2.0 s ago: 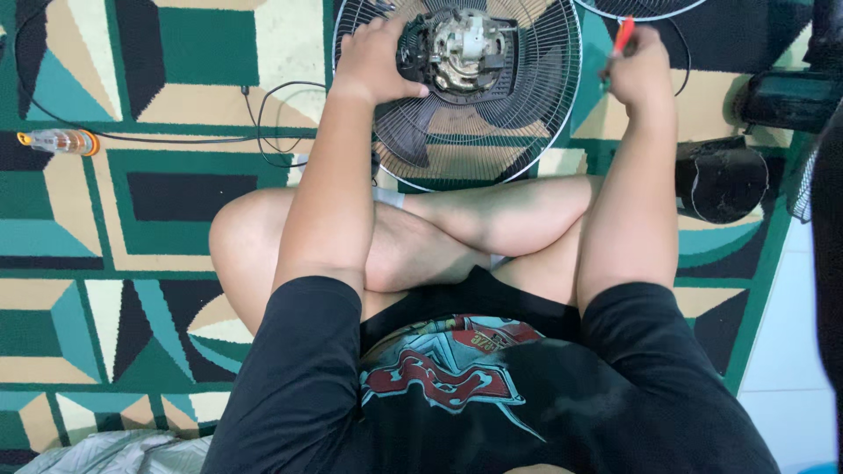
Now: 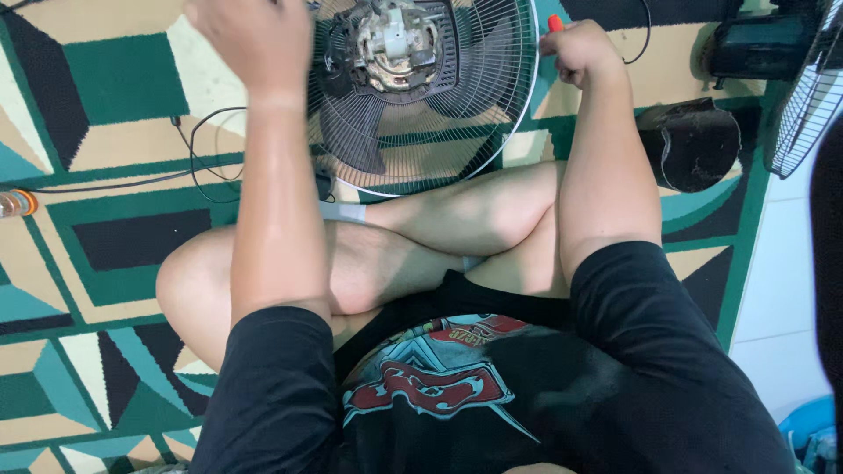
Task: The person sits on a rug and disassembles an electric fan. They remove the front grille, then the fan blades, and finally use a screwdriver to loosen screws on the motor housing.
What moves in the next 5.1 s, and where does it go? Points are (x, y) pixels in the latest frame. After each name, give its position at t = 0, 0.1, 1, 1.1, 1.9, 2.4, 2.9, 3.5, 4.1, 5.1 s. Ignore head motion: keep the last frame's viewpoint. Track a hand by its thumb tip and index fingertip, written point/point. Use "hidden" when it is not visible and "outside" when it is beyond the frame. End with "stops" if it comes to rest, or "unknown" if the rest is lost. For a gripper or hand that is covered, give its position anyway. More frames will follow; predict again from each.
fan head with exposed motor and wire grille: (396, 47) (400, 48) (356, 43) (356, 40) (380, 53) (376, 45) (374, 42) (368, 44) (368, 51) (373, 51)
red and orange screwdriver: (555, 25) (553, 24) (559, 14) (544, 36) (569, 49) outside (474, 24) (474, 8) (444, 14) (426, 26)
right hand: (542, 46)/(546, 47) (542, 43)/(544, 45) (537, 34)/(538, 34) (522, 50)/(532, 49) (550, 66)/(571, 60) outside/(509, 13) (453, 31)/(459, 22) outside/(471, 2) (438, 9)/(440, 8) (419, 25)/(423, 19)

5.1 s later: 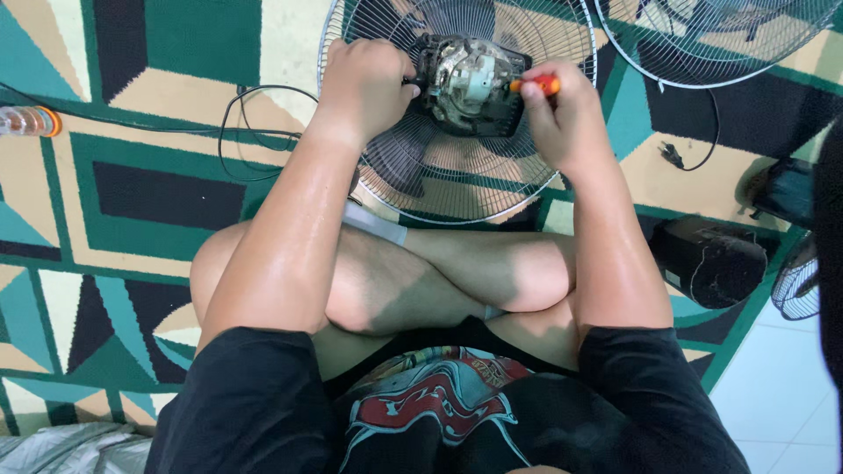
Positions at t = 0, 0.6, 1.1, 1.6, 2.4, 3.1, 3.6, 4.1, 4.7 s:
red and orange screwdriver: (536, 86) (536, 113) (539, 86) (529, 91) (533, 91) (534, 85) (542, 71) (555, 50) (539, 58)
left hand: (414, 89)/(408, 78) (441, 100)/(439, 80) (439, 100)/(432, 94) (436, 105)/(430, 97) (471, 136)/(493, 100) (417, 72)/(424, 35) (424, 67)/(415, 43) (419, 62)/(421, 49) (435, 85)/(421, 67)
right hand: (530, 83)/(536, 78) (546, 99)/(542, 103) (541, 81)/(544, 77) (522, 87)/(530, 80) (536, 78)/(538, 80) (531, 81)/(539, 78) (534, 62)/(554, 68) (543, 47)/(562, 50) (517, 68)/(535, 59)

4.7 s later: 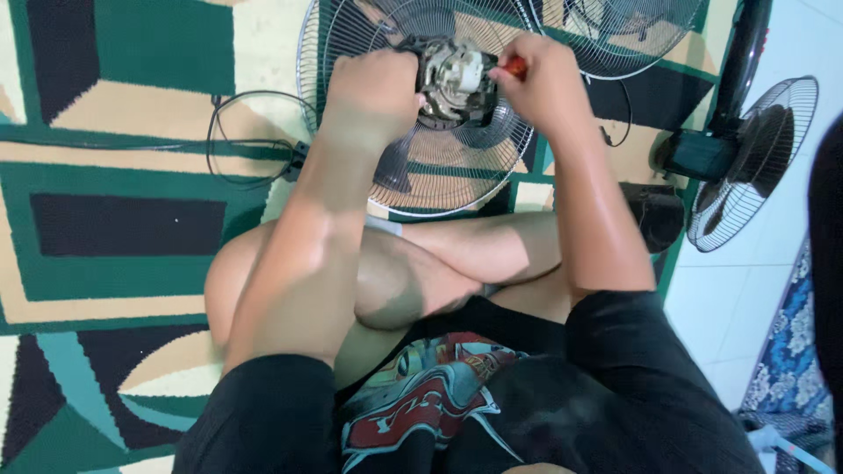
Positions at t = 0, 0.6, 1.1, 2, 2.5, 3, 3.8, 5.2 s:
fan head with exposed motor and wire grille: (453, 82) (468, 80) (450, 85) (490, 75) (481, 80) (487, 84) (478, 76) (474, 83)
red and orange screwdriver: (512, 67) (496, 75) (501, 76) (491, 82) (485, 85) (477, 89) (498, 78) hidden
left hand: (421, 99)/(405, 82) (435, 84)/(439, 51) (429, 103)/(420, 87) (502, 89)/(513, 73) (525, 96)/(492, 67) (497, 98)/(472, 78) (520, 87)/(512, 65) (507, 71)/(521, 52)
right hand: (493, 77)/(509, 68) (490, 89)/(497, 64) (508, 93)/(499, 66) (487, 101)/(480, 76) (478, 103)/(476, 76) (480, 108)/(479, 77) (483, 102)/(479, 82) (488, 87)/(484, 73)

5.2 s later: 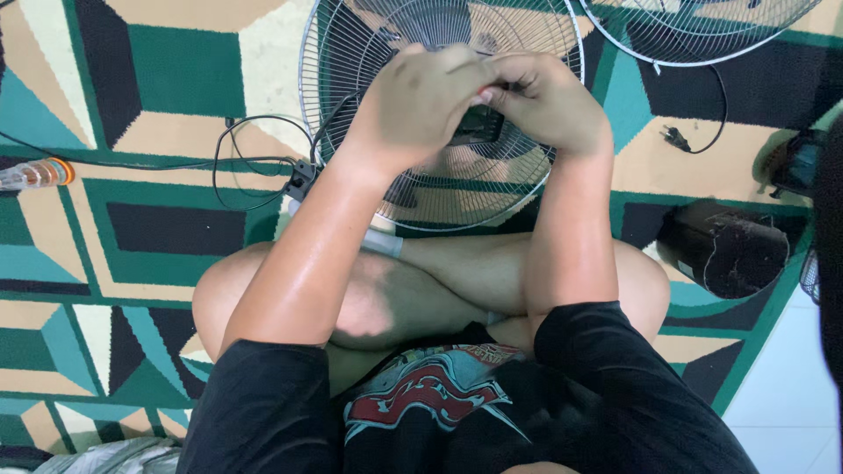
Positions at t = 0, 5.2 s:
fan head with exposed motor and wire grille: (461, 100) (473, 79)
right hand: (478, 103)/(472, 88) (514, 81)/(521, 72)

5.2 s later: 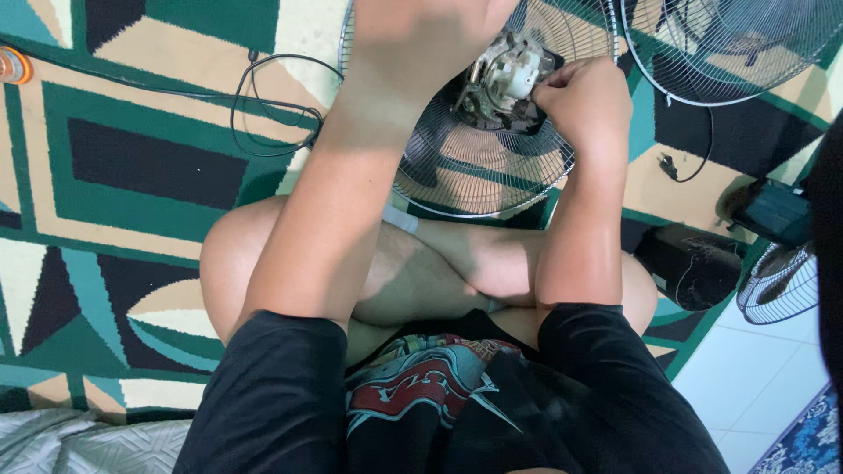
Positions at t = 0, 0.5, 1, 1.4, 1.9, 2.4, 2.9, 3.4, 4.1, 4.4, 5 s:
red and orange screwdriver: hidden hidden (482, 18) hidden hidden hidden (412, 88) hidden hidden hidden hidden
right hand: (542, 93)/(550, 86) (542, 92)/(551, 88) (538, 93)/(545, 85) (539, 89)/(544, 86) (534, 87)/(544, 88) (536, 90)/(545, 88) (535, 91)/(548, 90) (535, 95)/(545, 93) (535, 95)/(542, 92) (535, 98)/(542, 89) (560, 124)/(552, 112)

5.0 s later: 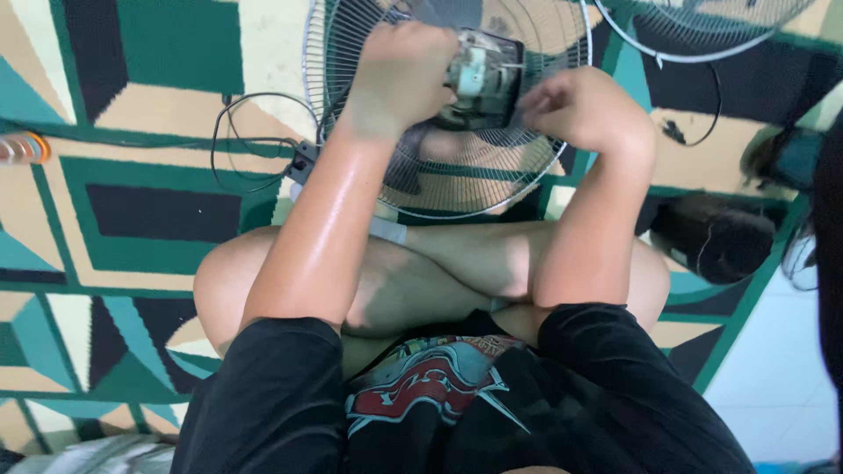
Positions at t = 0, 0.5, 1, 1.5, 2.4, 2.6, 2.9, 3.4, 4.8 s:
fan head with exposed motor and wire grille: (472, 79) (493, 85) (468, 84) (465, 81) (492, 94) (498, 91) (503, 96) (505, 102) (501, 95)
red and orange screwdriver: hidden hidden hidden hidden hidden hidden (503, 70) (563, 69) (567, 59)
left hand: (443, 84)/(444, 60) (465, 119)/(454, 94) (476, 144)/(461, 133) (475, 167)/(474, 136) (447, 133)/(445, 112) (449, 120)/(455, 89) (503, 94)/(521, 35) (522, 93)/(522, 71) (495, 71)/(490, 57)
right hand: (534, 120)/(527, 109) (518, 109)/(518, 104) (483, 127)/(474, 103) (481, 115)/(474, 114) (602, 100)/(600, 118) (607, 78)/(607, 88) (525, 116)/(533, 73) (553, 83)/(569, 55) (556, 70)/(574, 41)

